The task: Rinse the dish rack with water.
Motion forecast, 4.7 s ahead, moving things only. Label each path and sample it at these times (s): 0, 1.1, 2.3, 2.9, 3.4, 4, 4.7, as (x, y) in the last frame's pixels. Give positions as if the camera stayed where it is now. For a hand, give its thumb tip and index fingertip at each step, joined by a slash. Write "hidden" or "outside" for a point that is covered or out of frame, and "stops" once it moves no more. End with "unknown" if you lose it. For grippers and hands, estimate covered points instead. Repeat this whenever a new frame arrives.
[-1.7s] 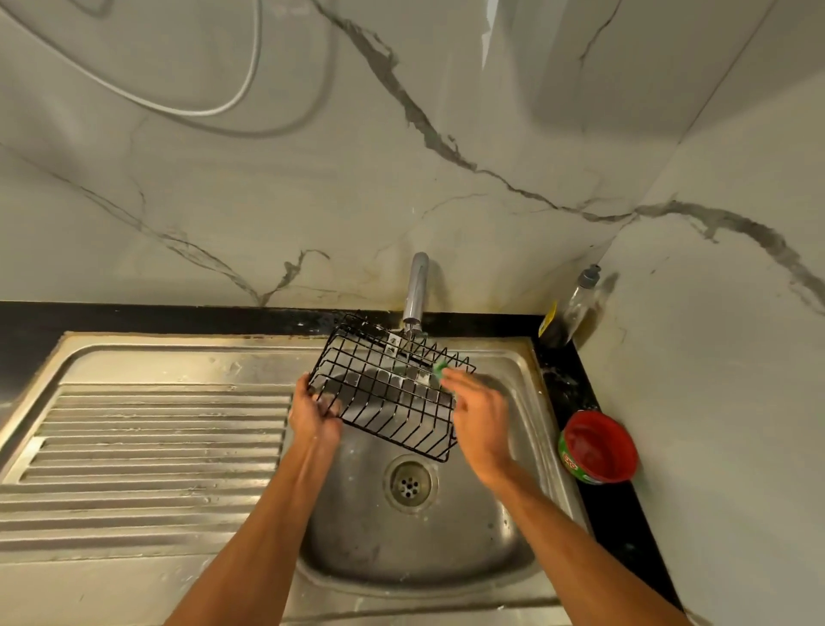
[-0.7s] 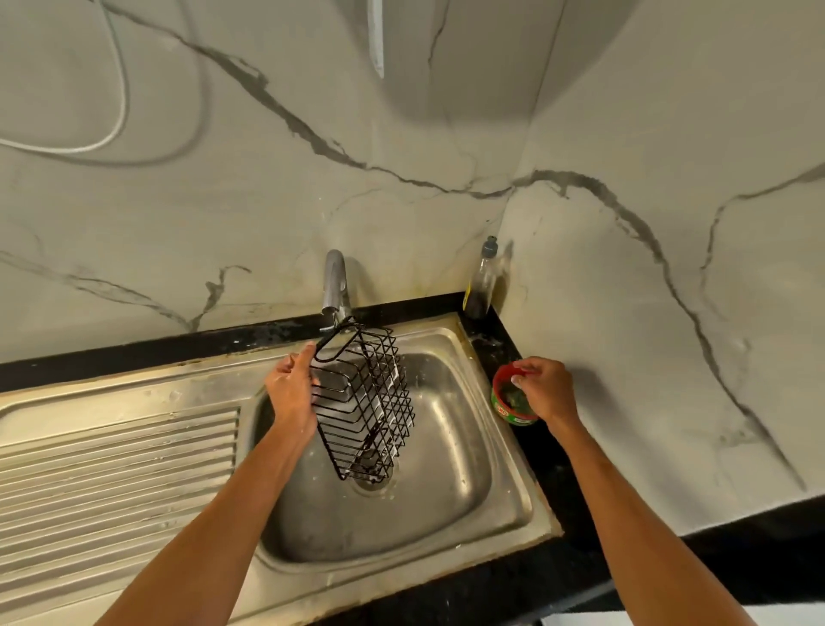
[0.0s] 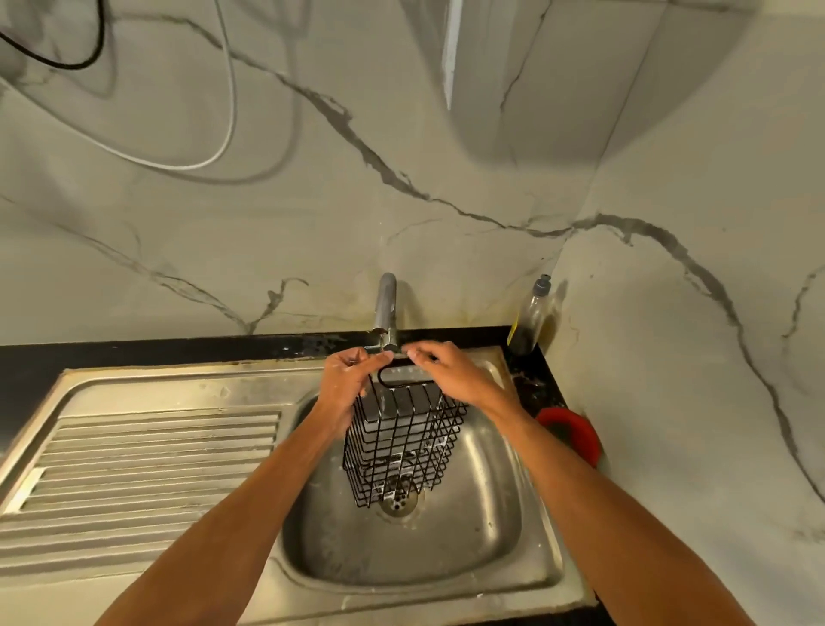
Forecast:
black wire dish rack: (401, 436) (370, 391) (380, 397) (379, 399) (358, 393) (362, 396) (364, 398)
left hand: (390, 354)/(368, 372) (361, 345)/(351, 361) (358, 349)/(334, 370) (336, 366)/(338, 372) (358, 356)/(348, 363) (364, 353)/(356, 365) (348, 357)/(348, 374)
right hand: (411, 353)/(404, 351) (383, 341)/(383, 351) (380, 375)/(381, 350) (376, 360)/(378, 365) (360, 363)/(367, 336) (363, 378)/(366, 342) (380, 364)/(379, 336)

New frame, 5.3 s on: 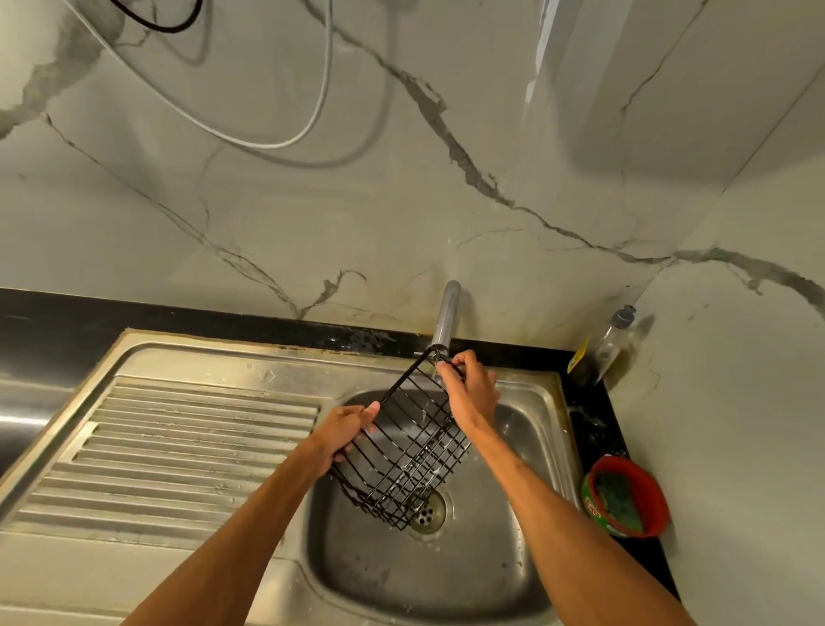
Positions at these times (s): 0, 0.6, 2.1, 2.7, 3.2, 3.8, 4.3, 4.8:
black wire dish rack: (405, 441) (417, 422) (417, 418) (411, 419) (418, 423) (421, 420) (424, 414) (428, 433)
left hand: (377, 403)/(376, 428) (421, 364)/(415, 383) (420, 349)/(411, 359) (425, 348)/(404, 375) (420, 351)/(422, 382) (419, 345)/(421, 374) (418, 342)/(417, 374) (430, 347)/(421, 373)
right hand: (437, 365)/(446, 370) (434, 374)/(436, 359) (451, 358)/(448, 360) (419, 377)/(432, 347) (419, 363)/(418, 359) (435, 354)/(428, 355) (449, 356)/(435, 359) (425, 358)/(413, 359)

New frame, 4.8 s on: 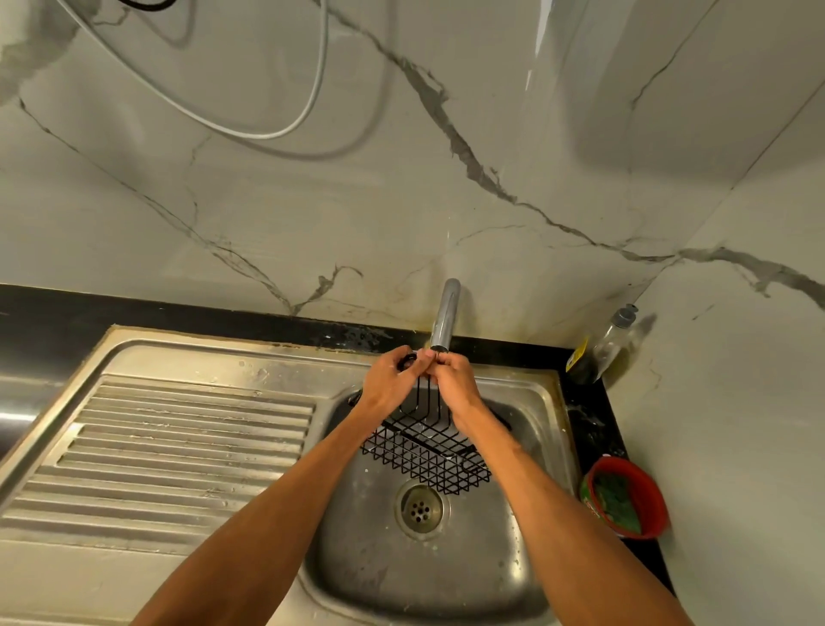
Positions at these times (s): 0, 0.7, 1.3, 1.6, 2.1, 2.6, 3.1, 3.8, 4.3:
black wire dish rack: (427, 435) (434, 412) (424, 410) (422, 415) (417, 405) (429, 393) (434, 396) (418, 412) (379, 419)
left hand: (429, 348)/(419, 373) (400, 357)/(395, 370) (380, 359)/(373, 370) (372, 368)/(371, 376) (347, 354)/(362, 380) (405, 366)/(367, 353) (401, 372)/(377, 366) (369, 389)/(368, 397) (331, 399)/(328, 400)
right hand: (423, 358)/(411, 360) (411, 369)/(409, 358) (420, 385)/(417, 355) (425, 388)/(426, 360) (466, 366)/(488, 369) (447, 364)/(478, 339) (426, 378)/(435, 343) (425, 388)/(431, 352) (398, 397)/(407, 359)

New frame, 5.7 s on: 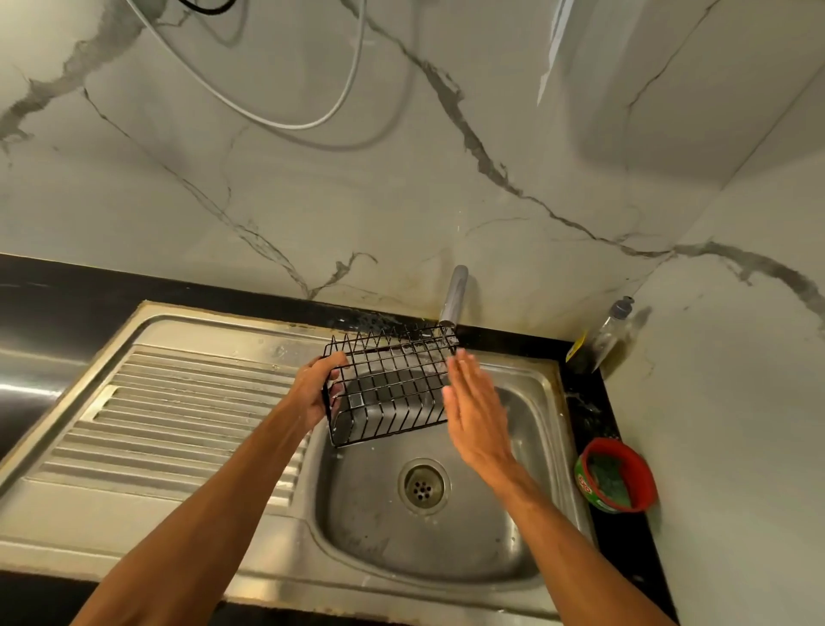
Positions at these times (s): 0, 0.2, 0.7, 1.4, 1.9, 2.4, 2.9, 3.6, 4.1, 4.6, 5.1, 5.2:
black wire dish rack: (393, 385) (397, 384) (424, 387) (468, 385) (483, 377) (473, 368) (460, 365) (411, 424) (430, 412) (430, 403) (431, 401) (433, 393)
left hand: (346, 361)/(344, 368) (349, 360)/(346, 368) (375, 359)/(373, 365) (435, 340)/(417, 347) (448, 339)/(422, 344) (443, 325)/(410, 330) (442, 318)/(419, 327) (417, 356)/(415, 351) (425, 343)/(428, 340) (425, 334)/(430, 336) (421, 330)/(425, 331) (422, 328)/(424, 328)
right hand: (445, 389)/(453, 355) (435, 403)/(440, 365) (432, 355)/(445, 324) (432, 354)/(438, 323) (434, 373)/(446, 340) (425, 360)/(446, 329) (439, 345)/(450, 320) (443, 377)/(440, 367) (454, 346)/(446, 335) (437, 351)/(442, 325) (433, 369)/(441, 340) (420, 388)/(441, 344)

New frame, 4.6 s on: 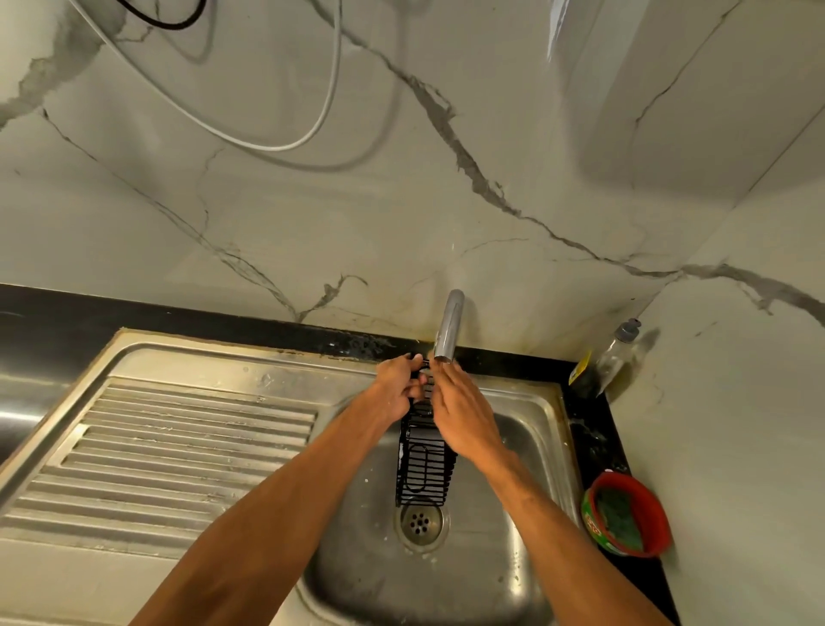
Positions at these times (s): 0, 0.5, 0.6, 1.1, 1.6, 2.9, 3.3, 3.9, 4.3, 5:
black wire dish rack: (425, 439) (426, 437) (428, 429) (403, 448) (406, 468) (418, 451) (418, 449) (418, 459) (428, 457) (411, 460)
left hand: (418, 364)/(424, 366) (414, 360)/(418, 361) (415, 357)/(417, 358) (416, 346)/(430, 357) (438, 368)/(450, 369) (411, 385)/(416, 379) (411, 371)/(425, 381) (403, 382)/(422, 394) (412, 391)/(441, 400) (418, 402)/(435, 399)
right hand: (432, 385)/(436, 355) (427, 409)/(435, 374) (412, 431)/(435, 380) (412, 393)/(430, 366) (438, 393)/(441, 359) (448, 368)/(459, 371) (420, 389)/(436, 357) (444, 406)/(456, 376) (453, 391)/(457, 383) (417, 408)/(416, 375)

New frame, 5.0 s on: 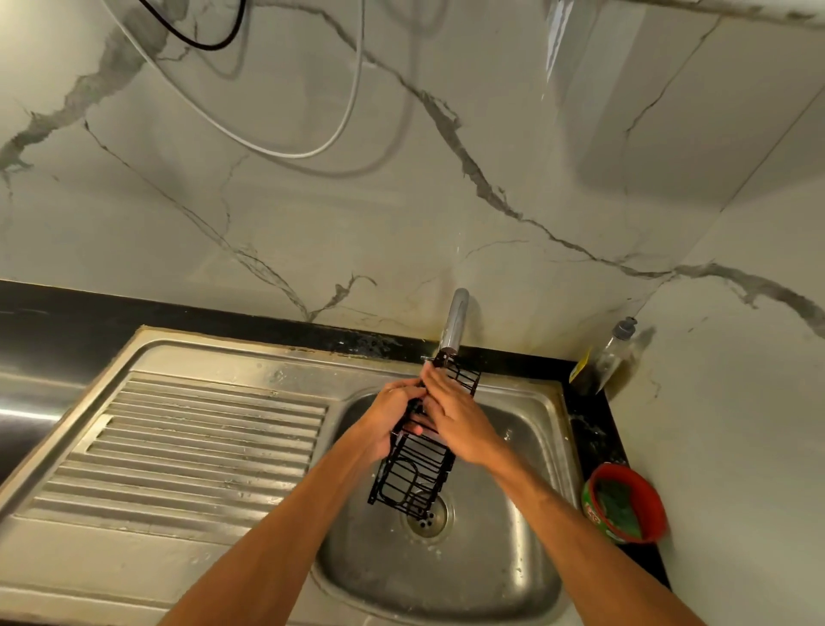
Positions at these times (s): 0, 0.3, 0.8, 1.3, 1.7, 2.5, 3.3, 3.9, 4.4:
black wire dish rack: (420, 445) (419, 440) (424, 433) (453, 422) (461, 438) (432, 423) (422, 397) (422, 400) (433, 434)
left hand: (427, 391)/(443, 388) (427, 391)/(442, 389) (441, 404)/(456, 400) (429, 372)/(438, 386) (436, 363)/(449, 377) (413, 367)/(411, 377) (430, 368)/(428, 380) (446, 368)/(448, 379) (436, 370)/(440, 387)
right hand: (426, 397)/(424, 367) (430, 401)/(423, 373) (449, 399)/(446, 398) (464, 386)/(454, 381) (428, 399)/(443, 363) (434, 372)/(436, 392) (442, 365)/(448, 376) (448, 357)/(445, 371) (444, 352)/(447, 382)

